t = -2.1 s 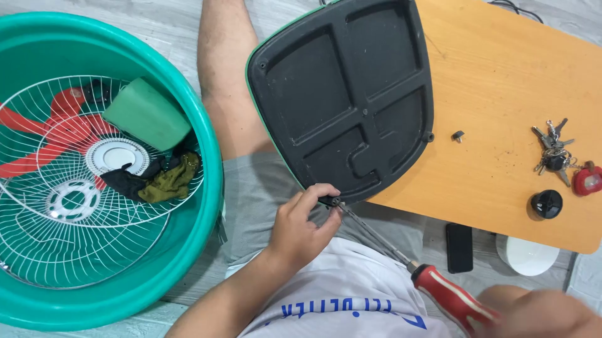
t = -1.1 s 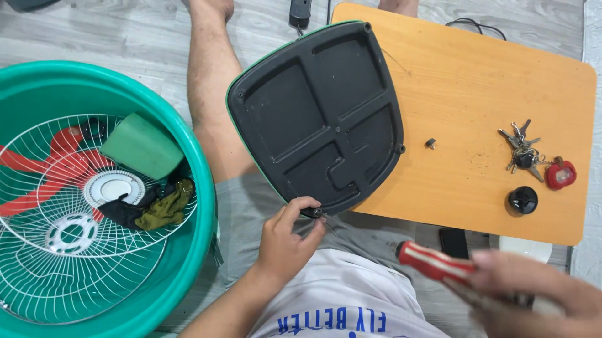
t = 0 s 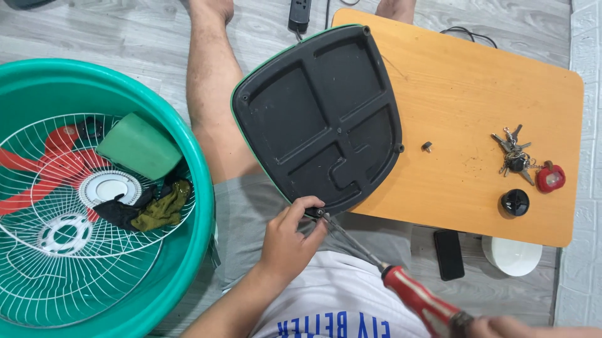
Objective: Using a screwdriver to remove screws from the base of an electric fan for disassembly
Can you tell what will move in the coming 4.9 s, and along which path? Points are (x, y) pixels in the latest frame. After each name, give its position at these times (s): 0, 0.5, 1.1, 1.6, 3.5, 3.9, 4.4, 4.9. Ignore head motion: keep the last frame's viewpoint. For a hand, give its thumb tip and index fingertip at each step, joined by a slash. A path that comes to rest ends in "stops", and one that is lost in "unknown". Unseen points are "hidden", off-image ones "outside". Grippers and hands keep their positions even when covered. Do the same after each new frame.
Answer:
red and white flag-pattern screwdriver: (404, 286) (424, 264) (437, 245) (435, 277) (459, 277) (432, 267) (419, 281) (444, 250)
black rubber foot with screw: (318, 213) (319, 212) (318, 211) (324, 212) stops
left hand: (322, 222)/(320, 203) (322, 222)/(321, 203) (322, 221)/(321, 203) (327, 221)/(325, 201) (334, 221)/(333, 204) (330, 220)/(328, 203) stops
right hand: (459, 300)/(475, 312) (457, 331)/(454, 277) (472, 270)/(478, 257) (501, 327)/(498, 330) (536, 303)/(533, 309) (502, 314)/(487, 288) outside/(463, 312) (488, 301)/(487, 261)

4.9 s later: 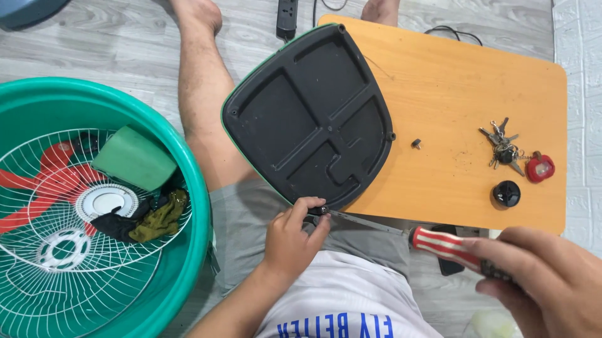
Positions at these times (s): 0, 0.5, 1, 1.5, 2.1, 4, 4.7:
red and white flag-pattern screwdriver: (433, 242) (422, 272) (433, 225) (428, 255) (436, 284) (407, 271) (417, 247)
black rubber foot with screw: (320, 211) (320, 210) (321, 210) (322, 211) (325, 214) (308, 219) (311, 216)
left hand: (323, 219)/(319, 203) (324, 217)/(323, 203) (324, 217)/(319, 201) (324, 219)/(320, 203) (326, 222)/(323, 203) (312, 234)/(319, 199) (316, 228)/(320, 195)
right hand: (477, 289)/(474, 250) (499, 307)/(515, 313) (472, 281)/(492, 202) (466, 299)/(461, 274) (513, 307)/(471, 325) (418, 297)/(418, 285) outside/(504, 272)

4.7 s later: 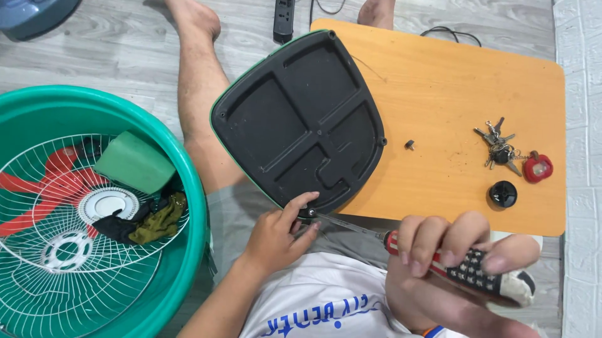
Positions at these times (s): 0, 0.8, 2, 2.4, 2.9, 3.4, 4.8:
red and white flag-pattern screwdriver: (404, 246) (399, 245) (418, 237) (386, 245) (412, 250) (412, 235) (414, 265)
left hand: (313, 226)/(315, 193) (315, 222)/(314, 205) stops
right hand: outside/(491, 270) (460, 271)/(459, 264) (542, 287)/(524, 263) (488, 284)/(478, 307) (510, 309)/(517, 305) (505, 235)/(507, 230) (520, 317)/(510, 285)

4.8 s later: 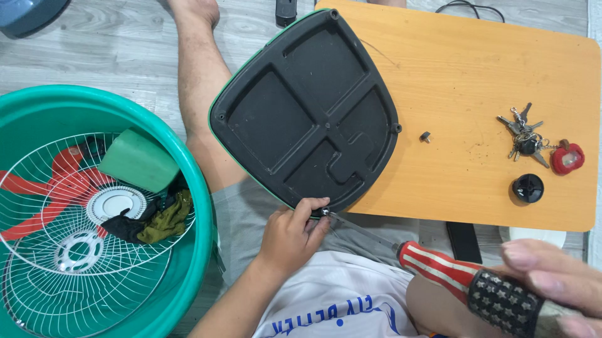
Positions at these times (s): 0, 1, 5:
black rubber foot with screw: (323, 212) (324, 214) (335, 211)
left hand: (326, 217)/(324, 201) (326, 221)/(327, 204) (340, 215)/(338, 203)
right hand: (550, 328)/(540, 294) (501, 296)/(494, 290) unknown

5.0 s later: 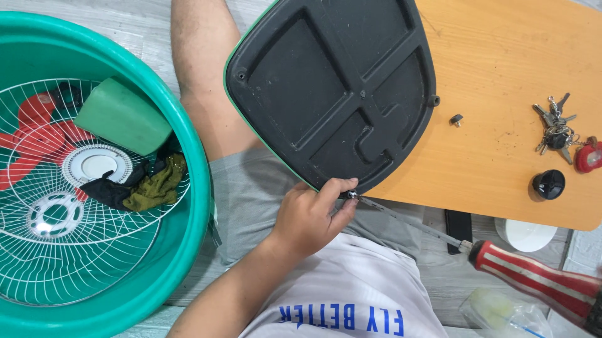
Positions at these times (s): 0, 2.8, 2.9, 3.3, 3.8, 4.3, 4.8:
red and white flag-pattern screwdriver: hidden hidden hidden hidden (465, 270) (458, 275) (429, 295)
black rubber foot with screw: (349, 194) (344, 197) (344, 197) (347, 199) (346, 200) (336, 202) (333, 208)
left hand: (354, 199)/(354, 186) (349, 205)/(348, 189) (350, 206)/(348, 190) (351, 208)/(355, 190) (347, 207)/(353, 191) (338, 213)/(343, 196) (338, 220)/(344, 200)

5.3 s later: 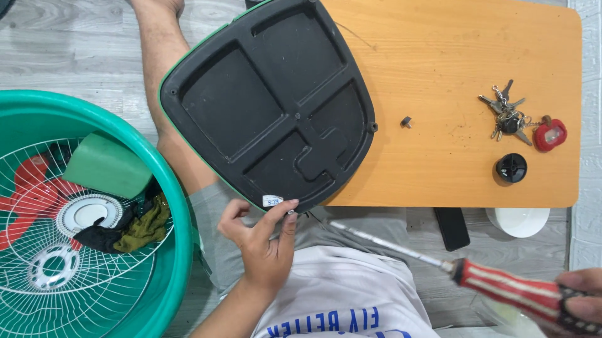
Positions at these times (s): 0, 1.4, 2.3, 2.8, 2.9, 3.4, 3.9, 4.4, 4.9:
red and white flag-pattern screwdriver: (472, 276) (464, 180) (462, 171) (474, 158) stops
black rubber foot with screw: (291, 213) (230, 245) hidden hidden hidden (345, 264) (376, 221) (450, 130) (445, 126)
left hand: (292, 213)/(292, 203) (223, 258)/(226, 237) (251, 263)/(254, 248) (304, 261)/(325, 247) (323, 258)/(345, 246) (340, 275)/(353, 277) (324, 264)/(333, 258) (278, 227)/(273, 195) (268, 221)/(268, 207)
right hand: (579, 309)/(569, 282) (475, 209)/(495, 213) (463, 195)/(472, 193) (417, 196)/(426, 198) (386, 227)/(393, 226) (343, 272)/(339, 253) (373, 235)/(383, 221) (450, 133)/(454, 130) (455, 160)/(468, 146)

